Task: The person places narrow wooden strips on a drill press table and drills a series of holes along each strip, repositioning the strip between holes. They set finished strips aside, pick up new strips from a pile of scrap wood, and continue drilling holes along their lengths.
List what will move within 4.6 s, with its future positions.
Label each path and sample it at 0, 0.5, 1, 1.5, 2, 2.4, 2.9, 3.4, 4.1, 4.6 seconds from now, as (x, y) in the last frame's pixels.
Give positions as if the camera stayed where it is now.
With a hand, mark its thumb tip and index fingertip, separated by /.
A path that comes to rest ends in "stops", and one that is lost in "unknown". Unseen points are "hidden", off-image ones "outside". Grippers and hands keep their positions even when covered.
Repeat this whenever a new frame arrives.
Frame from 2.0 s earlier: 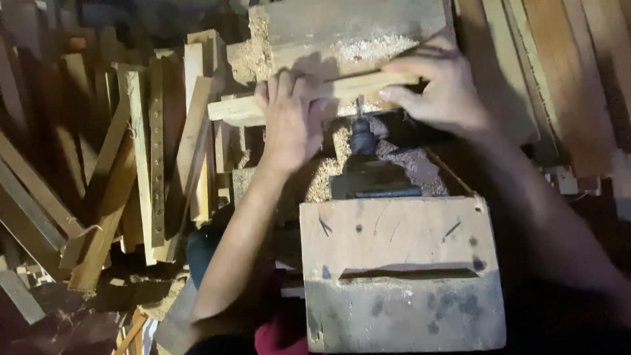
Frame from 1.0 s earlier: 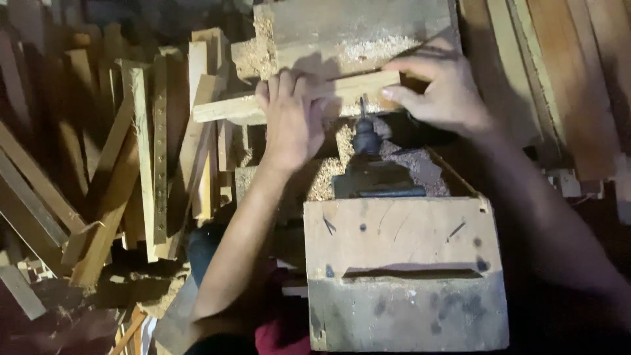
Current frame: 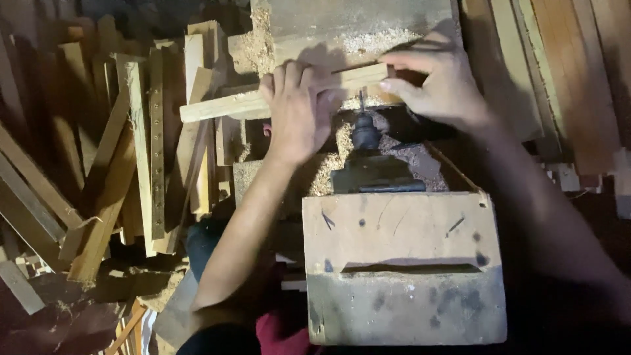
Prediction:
pale wooden strip with drilled holes: (285, 93) (275, 97) (275, 102) (364, 58) (441, 55) (459, 58) (460, 68) (462, 70) (444, 65) (442, 71)
left hand: (324, 100)/(319, 82) (334, 97)/(326, 84) (329, 116)/(326, 87) (268, 83)/(266, 74) (323, 89)/(332, 79) (347, 93)/(347, 81) (344, 98)/(344, 92) (344, 101)/(346, 91) (325, 99)/(328, 85) (314, 116)/(327, 93)
right hand: (382, 79)/(378, 62) (375, 84)/(372, 69) (372, 95)/(374, 77) (480, 26)/(476, 40) (388, 76)/(409, 51) (390, 85)/(411, 63) (389, 95)/(413, 71) (396, 91)/(412, 81) (400, 82)/(419, 60) (399, 90)/(419, 67)

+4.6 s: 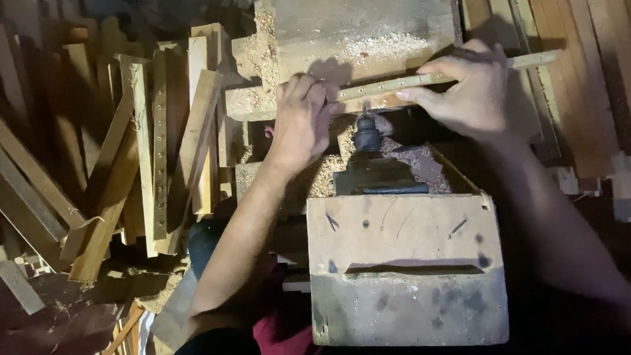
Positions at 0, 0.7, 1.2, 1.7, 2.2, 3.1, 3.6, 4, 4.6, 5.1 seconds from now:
pale wooden strip with drilled holes: (444, 76) (435, 73) (433, 75) (432, 86) (410, 77) (406, 86) (403, 89) (394, 77) (384, 82) (377, 88)
left hand: (318, 117)/(331, 94) (342, 95)/(337, 90) (331, 102)/(334, 86) (337, 113)/(333, 100) (312, 101)/(313, 98) (313, 112)/(308, 104) (316, 114)/(313, 111) (340, 88)/(331, 78) (330, 96)/(318, 94) (336, 98)/(323, 92)
right hand: (402, 94)/(422, 71) (389, 86)/(410, 67) (382, 87)/(404, 72) (382, 104)/(402, 84) (406, 88)/(424, 63) (402, 96)/(422, 78) (407, 99)/(420, 83) (387, 83)/(409, 70) (399, 90)/(422, 74) (401, 91)/(421, 70)

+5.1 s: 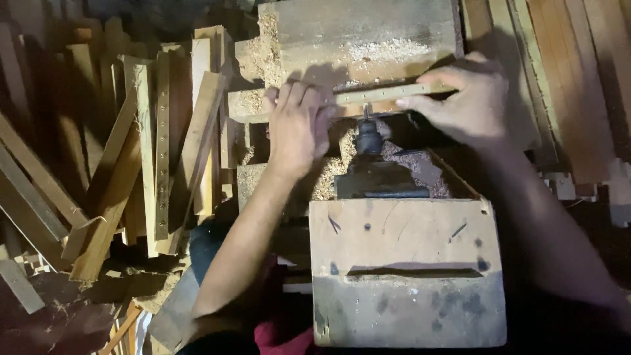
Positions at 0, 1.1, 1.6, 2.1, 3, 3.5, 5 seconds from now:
pale wooden strip with drilled holes: (378, 95) (375, 102) (352, 91) (352, 96) (333, 92) (331, 100) (314, 105)
left hand: (337, 103)/(325, 98) (342, 111)/(330, 106) (346, 95)/(329, 94) (341, 102)/(333, 93) (339, 93)/(340, 84) (337, 104)/(335, 94) (338, 107)/(333, 97)
right hand: (402, 97)/(421, 77) (410, 107)/(421, 90) (390, 91)/(404, 79) (387, 98)/(402, 83) (389, 90)/(398, 75) (387, 97)/(396, 82) (385, 100)/(395, 86)

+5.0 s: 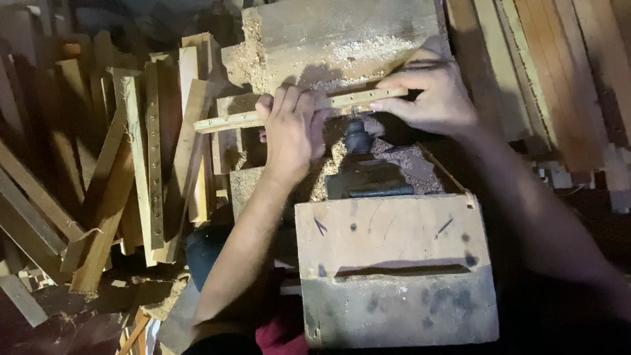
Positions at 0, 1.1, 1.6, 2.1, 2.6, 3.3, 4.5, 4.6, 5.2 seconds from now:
pale wooden strip with drilled holes: (301, 109) (283, 104) (283, 113) (267, 104) (265, 112) (270, 101) (571, 63) (581, 65) hidden
left hand: (325, 109)/(319, 100) (311, 118)/(321, 87) (323, 115)/(327, 102) (308, 102)/(327, 91) (323, 101)/(323, 93) (328, 92)/(316, 84) (523, 108)/(490, 83) (556, 126)/(555, 71) (575, 117)/(616, 40)
right hand: (372, 100)/(380, 86) (370, 93)/(371, 78) (368, 103)/(374, 85) (366, 90)/(365, 76) (365, 94)/(364, 82) (369, 82)/(366, 66) (588, 91)/(574, 120) (599, 93)/(589, 111) (616, 101)/(627, 80)

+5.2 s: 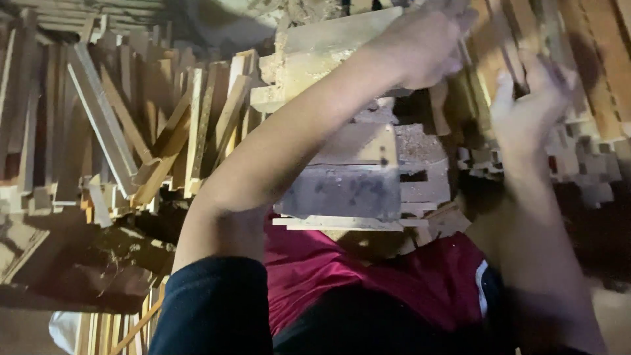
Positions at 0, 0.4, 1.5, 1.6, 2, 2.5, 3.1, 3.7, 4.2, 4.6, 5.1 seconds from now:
brown wooden strip with a row of holes: (207, 120) (207, 120) (200, 118) (216, 119) (299, 76) (518, 51) hidden hidden hidden hidden hidden
wide tan wooden strip: (228, 120) (228, 120) (228, 120) (228, 120) (228, 120) (228, 120) (228, 120) (230, 126) (220, 127) (277, 88) (391, 61)
left hand: (459, 69)/(477, 21) (252, 82)/(244, 64) (174, 167)/(181, 186) (178, 167)/(195, 182) (217, 73)/(227, 78) (438, 61)/(447, 14) (316, 27)/outside (218, 167)/(196, 169) (205, 177)/(194, 172) (216, 144)/(207, 134) (309, 81)/(307, 74)
right hand: (507, 70)/(509, 54) (418, 71)/(422, 51) (244, 102)/(234, 87) (244, 112)/(219, 81) (316, 78)/(311, 59) (499, 42)/(524, 42) (448, 42)/(462, 25) (246, 113)/(246, 94) (231, 127)/(228, 107) (250, 129)/(225, 99) (376, 77)/(374, 52)

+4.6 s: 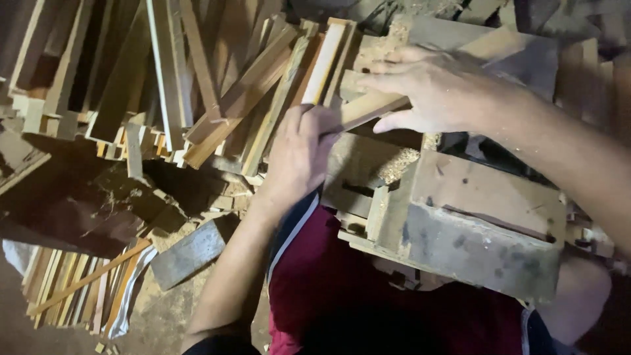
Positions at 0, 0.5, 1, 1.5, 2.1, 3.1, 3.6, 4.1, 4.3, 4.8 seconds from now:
wide tan wooden strip: (414, 87) (533, 95) (539, 98) (531, 100) (540, 90) (551, 108) (555, 108) (553, 112) (549, 109) (537, 109)
left hand: (329, 132)/(326, 117) (439, 88)/(442, 80) (418, 101)/(443, 66) (445, 83)/(441, 82) (449, 91)/(457, 86) (454, 103)/(466, 82) (452, 103)/(469, 83) (452, 108)/(469, 89) (447, 96)/(466, 84) (448, 101)/(453, 84)
right hand: (379, 128)/(356, 80) (517, 110)/(525, 82) (514, 98)/(524, 79) (578, 90)/(568, 118) (563, 100)/(554, 107) (495, 111)/(513, 85) (498, 114)/(517, 88) (496, 117)/(517, 93) (492, 109)/(515, 86) (509, 115)/(528, 92)

